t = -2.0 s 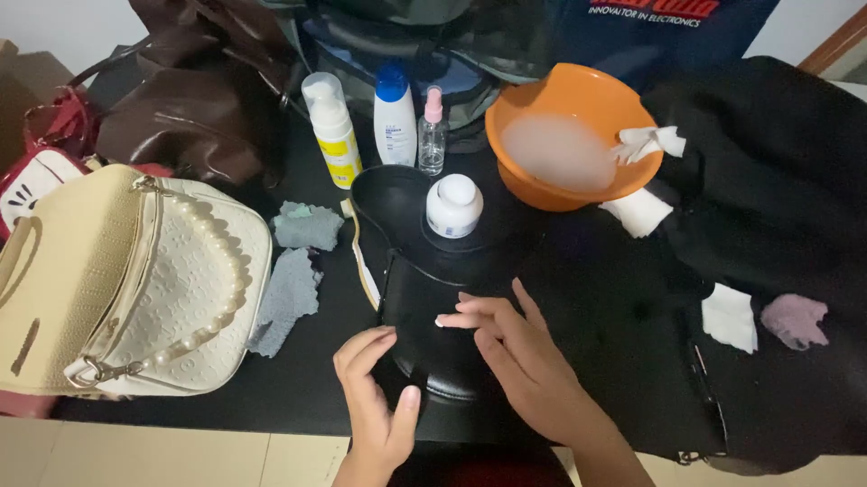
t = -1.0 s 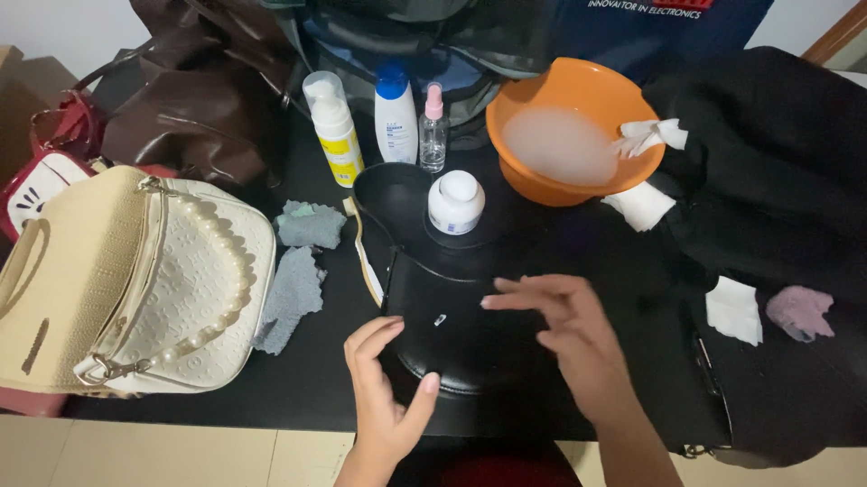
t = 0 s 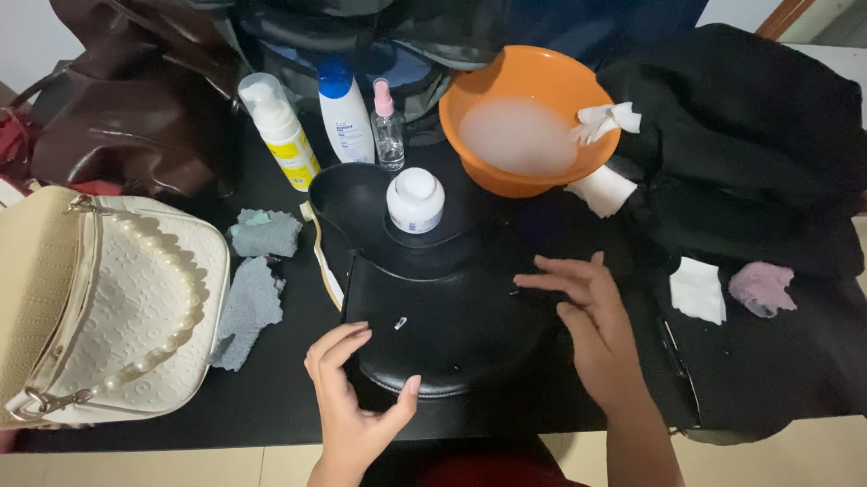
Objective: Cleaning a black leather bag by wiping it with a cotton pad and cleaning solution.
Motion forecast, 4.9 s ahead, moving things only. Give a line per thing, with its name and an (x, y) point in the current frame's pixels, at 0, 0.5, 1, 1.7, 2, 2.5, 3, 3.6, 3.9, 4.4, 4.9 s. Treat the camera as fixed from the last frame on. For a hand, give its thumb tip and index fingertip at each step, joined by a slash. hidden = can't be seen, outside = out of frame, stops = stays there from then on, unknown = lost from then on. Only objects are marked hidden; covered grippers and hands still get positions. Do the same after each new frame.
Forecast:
left hand: (415, 378)/(367, 336) (414, 377)/(366, 337) (415, 377)/(367, 337) (415, 378)/(369, 337) (413, 378)/(367, 337) (414, 377)/(369, 336) (366, 373)/(354, 340) (358, 363)/(346, 334) stops
right hand: (566, 303)/(543, 268) (509, 329)/(477, 299) (504, 333)/(472, 303) (501, 337)/(470, 314) (555, 328)/(527, 290) (584, 334)/(552, 297) (567, 346)/(547, 298) (420, 453)/(423, 420) (426, 449)/(430, 440) (482, 433)/(476, 411) (518, 392)/(526, 374)

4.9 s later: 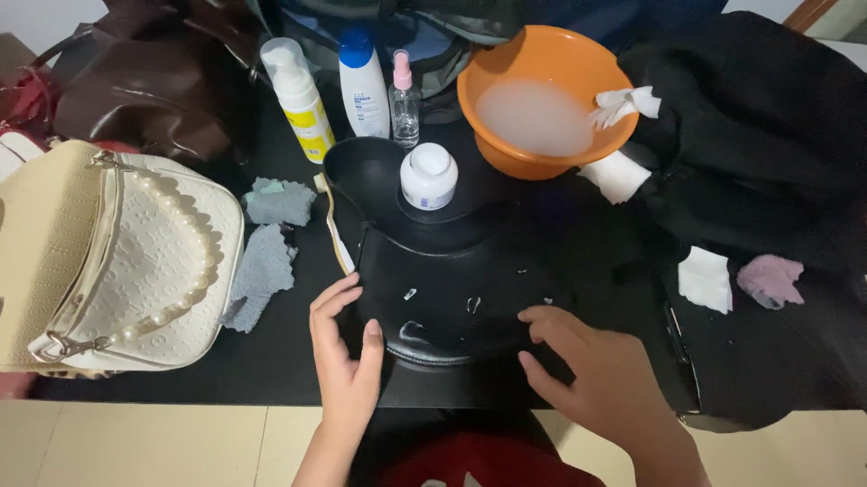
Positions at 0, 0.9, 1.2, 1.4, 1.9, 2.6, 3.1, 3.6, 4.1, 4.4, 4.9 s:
white cotton pad: (706, 279) (706, 279) (706, 279) (706, 279) (706, 279) (703, 276) (663, 278) (582, 281) (586, 341) (529, 372) (523, 403)
left hand: (371, 321)/(360, 293) (370, 323)/(357, 295) (369, 323)/(355, 295) (364, 323)/(349, 293) (351, 325)/(342, 289) (344, 328)/(289, 294) (364, 355)/(318, 310) (363, 370)/(327, 328) (376, 376)/(351, 357) (515, 358)/(517, 335) (494, 382)/(515, 380)
right hand: (522, 363)/(532, 347) (531, 246)/(519, 264) (454, 262)/(438, 283) (414, 275)/(392, 290) (455, 285)/(423, 283) (702, 300)/(709, 271) (678, 282)/(677, 277) (593, 286)/(571, 280) (598, 318)/(591, 300) (532, 352)/(526, 353) (541, 382)/(530, 391)

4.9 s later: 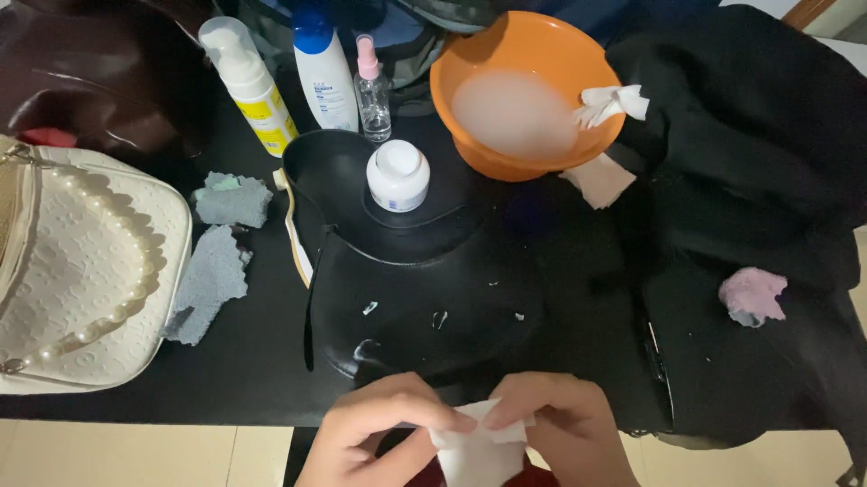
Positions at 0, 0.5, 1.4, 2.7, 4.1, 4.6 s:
white cotton pad: (480, 441) (470, 432) (454, 443) (460, 438) (573, 49) hidden
left hand: (446, 420)/(469, 421) (461, 432)/(458, 428) (446, 470)/(452, 444) (451, 445)/(449, 428) (557, 33)/(543, 77) (537, 26)/(539, 68)
right hand: (504, 412)/(490, 425) (469, 414)/(476, 353) (479, 443)/(460, 445) (470, 439)/(456, 423) (572, 41)/(564, 56) (551, 25)/(547, 59)

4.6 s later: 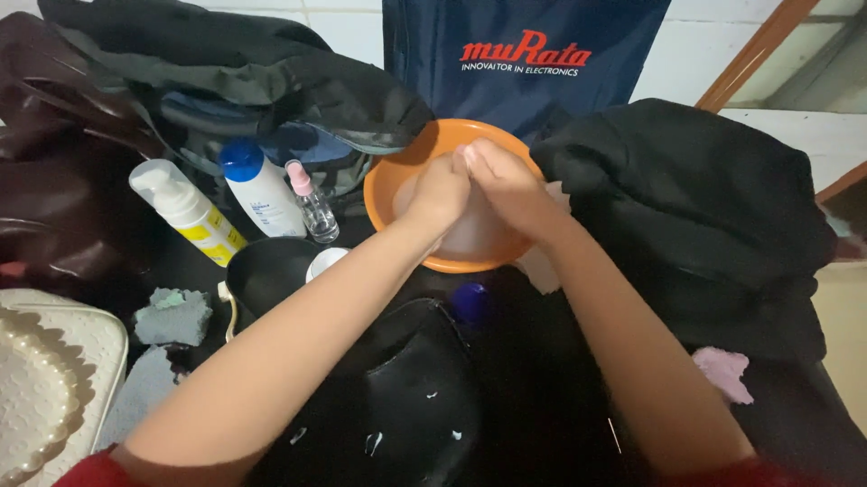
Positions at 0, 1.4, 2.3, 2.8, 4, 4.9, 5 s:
black leather shoulder bag: (368, 419) (368, 419) (368, 419) (368, 419) (358, 440) stops
white cotton pad: hidden (478, 139) (474, 210) (397, 469) (449, 358) (447, 338) (426, 335)
left hand: (458, 145)/(470, 175) (496, 147)/(455, 158) (424, 250)/(440, 218) outside/(402, 447) outside/(227, 424) outside/(232, 426) outside/(232, 430)
right hand: (465, 148)/(470, 174) (490, 126)/(491, 149) (491, 193)/(491, 213) (406, 465)/(413, 450) (447, 358)/(461, 375) (459, 330)/(480, 346) (429, 329)/(451, 346)

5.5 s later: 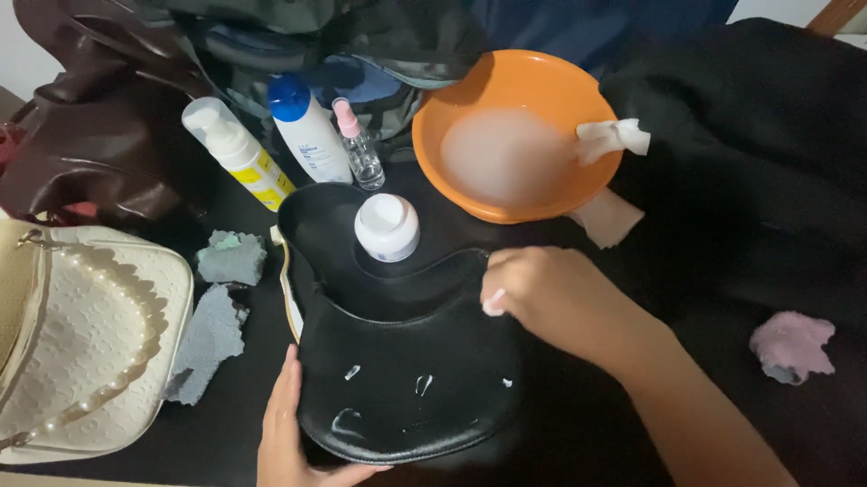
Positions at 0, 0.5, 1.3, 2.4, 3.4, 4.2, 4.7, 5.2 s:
white cotton pad: (493, 303) (460, 316) (495, 343) (500, 383) (481, 408) (491, 397) (457, 338) (444, 351)
right hand: (505, 300)/(521, 317) (466, 314)/(473, 329) (493, 351)/(499, 365) (510, 392)/(524, 403) (491, 408)/(505, 425) (495, 404)/(508, 418) (459, 339)/(472, 348) (442, 346)/(451, 367)

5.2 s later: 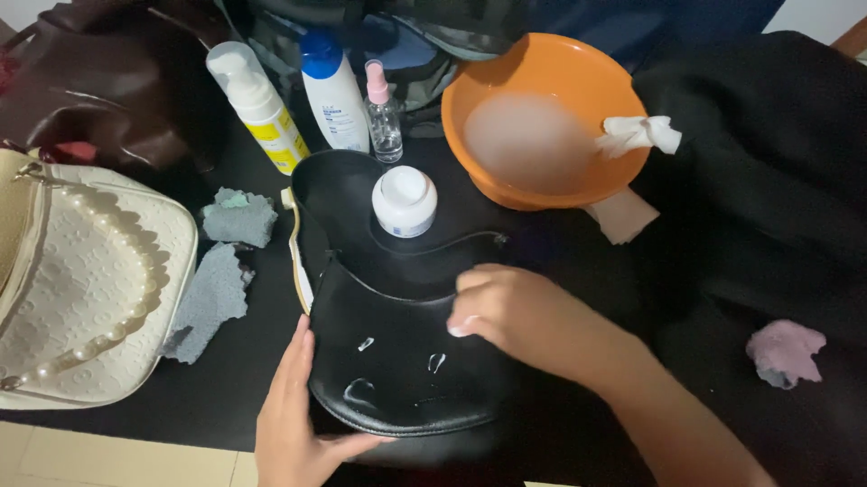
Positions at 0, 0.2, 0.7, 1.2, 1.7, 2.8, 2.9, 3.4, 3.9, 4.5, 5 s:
black leather shoulder bag: (417, 356) (418, 357) (416, 355) (418, 356) (418, 355) (409, 356) (412, 355) (423, 321) (415, 315) (393, 312) (391, 349)
white cotton pad: (461, 327) (453, 298) (442, 356) (424, 325) (426, 321) (423, 404) (446, 409) (435, 362) (401, 354) (376, 362) (340, 316)
left hand: (394, 431)/(306, 329) (394, 431)/(307, 329) (397, 433)/(307, 330) (398, 432)/(310, 332) (397, 433)/(311, 334) (387, 437)/(301, 340) (389, 433)/(302, 338) (414, 395)/(336, 315) (403, 403)/(323, 307) (393, 402)/(317, 302) (392, 400)/(306, 301)
right hand: (459, 322)/(466, 344) (458, 300)/(464, 312) (442, 345)/(445, 365) (423, 320)/(428, 333) (421, 318)/(425, 329) (424, 407)/(424, 421) (439, 417)/(450, 420) (431, 361)/(430, 370) (394, 353)/(396, 361) (375, 362)/(377, 364) (341, 304)/(345, 316)

